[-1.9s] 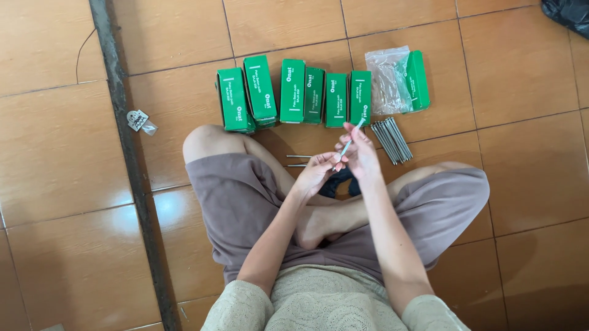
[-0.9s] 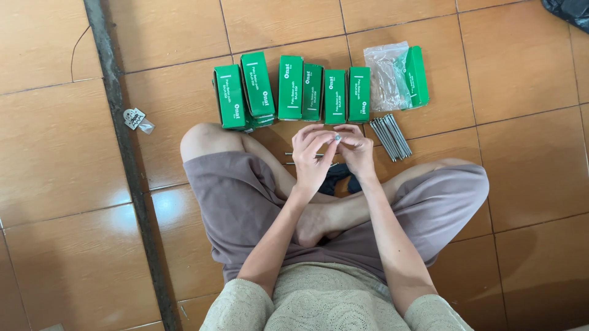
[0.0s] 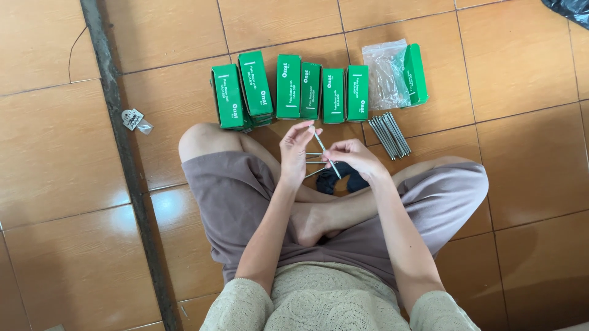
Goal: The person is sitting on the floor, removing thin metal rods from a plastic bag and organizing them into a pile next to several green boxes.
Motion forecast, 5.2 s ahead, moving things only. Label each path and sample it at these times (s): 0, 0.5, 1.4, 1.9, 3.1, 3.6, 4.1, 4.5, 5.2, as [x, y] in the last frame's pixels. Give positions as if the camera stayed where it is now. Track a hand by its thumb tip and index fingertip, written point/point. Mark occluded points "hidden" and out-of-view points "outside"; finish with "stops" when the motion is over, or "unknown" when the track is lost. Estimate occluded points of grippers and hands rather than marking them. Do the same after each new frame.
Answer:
long steel nail: [327, 154] [327, 154] [316, 139] [329, 145] [329, 133] [394, 129] hidden hidden hidden
long steel nail: [311, 154] [311, 154] [311, 154] [311, 154] [311, 154] [311, 154] [311, 154] [358, 148] hidden
left hand: [313, 129]/[310, 121] [318, 130]/[316, 120] [313, 132]/[315, 130] [321, 141]/[324, 143] [330, 142]/[334, 134] [317, 149]/[315, 142] [316, 155]/[318, 150] [319, 152]/[324, 148] [338, 143]/[335, 138]
right hand: [324, 154]/[327, 160] [322, 144]/[322, 149] [329, 154]/[331, 148] [332, 151]/[334, 147] [343, 136]/[336, 131] [403, 141]/[404, 135] [391, 133]/[394, 134] [333, 155]/[331, 144] [338, 147]/[337, 147]

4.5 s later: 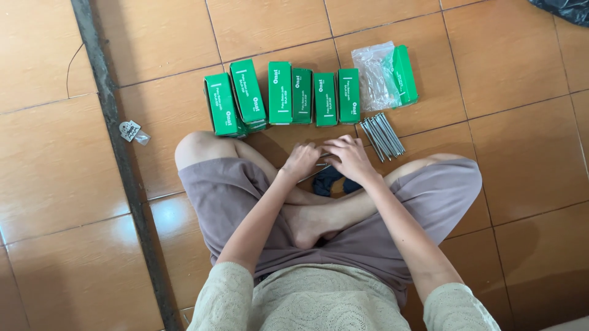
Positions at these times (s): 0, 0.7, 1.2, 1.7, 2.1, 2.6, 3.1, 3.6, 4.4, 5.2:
long steel nail: [321, 152] [278, 140] hidden hidden [261, 133] hidden hidden hidden hidden hidden
left hand: [312, 157]/[317, 153] [327, 148]/[324, 142] [346, 163]/[344, 153] [331, 139]/[335, 155] [332, 139]/[336, 155] [322, 136]/[325, 132] [319, 138]/[323, 132] [322, 138]/[326, 132] [317, 137]/[323, 140] [327, 140]/[333, 137]
right hand: [326, 160]/[322, 149] [329, 151]/[328, 151] [336, 151]/[333, 150] [335, 147]/[330, 149] [334, 148]/[332, 151] [332, 150]/[332, 165] [333, 158]/[335, 168] [340, 149]/[342, 156] [328, 145]/[334, 152] [331, 160]/[330, 166]

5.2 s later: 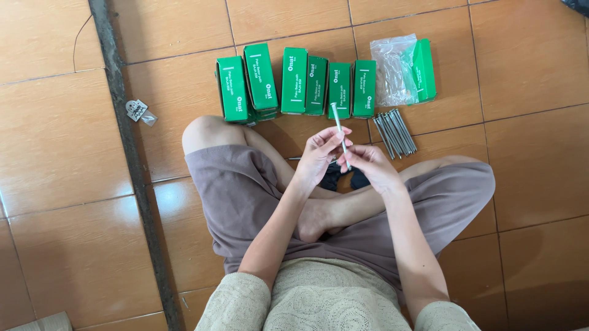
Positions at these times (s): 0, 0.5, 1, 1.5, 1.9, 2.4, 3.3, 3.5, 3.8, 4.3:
long steel nail: [341, 137] [334, 137] [331, 142] [403, 133] hidden hidden hidden hidden hidden hidden
long steel nail: [294, 158] [294, 158] [294, 158] [294, 158] [294, 158] [320, 146] [350, 142] [351, 143] [347, 141] [342, 141]
left hand: [342, 132]/[347, 130] [330, 120]/[332, 116] [324, 123]/[331, 121] [333, 143]/[334, 150] [321, 152]/[322, 147] [317, 148]/[320, 144] [350, 143]/[349, 143] [353, 145]/[350, 144] [347, 141]/[347, 140] [341, 131]/[341, 144]
right hand: [344, 154]/[343, 159] [338, 158]/[349, 159] [335, 156]/[336, 152] [403, 144]/[403, 146] [400, 132]/[400, 133] [355, 147]/[354, 144] [340, 146]/[339, 144] [340, 144]/[339, 146] [342, 143]/[342, 147] [340, 147]/[339, 152]

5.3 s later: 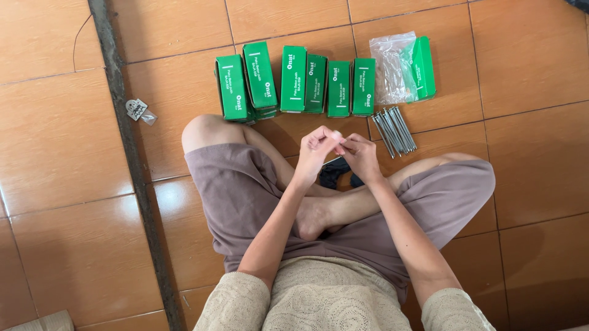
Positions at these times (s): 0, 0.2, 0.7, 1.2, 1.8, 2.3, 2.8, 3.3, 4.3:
long steel nail: [339, 141] [340, 142] [337, 140] [335, 138] [340, 134] [331, 132] [332, 132] [329, 133] [333, 138]
left hand: [340, 133]/[340, 142] [343, 135]/[339, 145] [332, 129]/[337, 141] [334, 129]/[339, 131] [343, 136]/[343, 134] [333, 135]/[337, 132] [340, 139]/[341, 134] [330, 129]/[335, 130] [333, 132]/[336, 139]
right hand: [339, 146]/[338, 148] [340, 147]/[339, 150] [340, 146]/[339, 150] [337, 148]/[335, 153] [336, 153]/[335, 155] [338, 152]/[338, 153] [335, 156]/[341, 154] [336, 151]/[343, 129] [341, 137]/[343, 135]

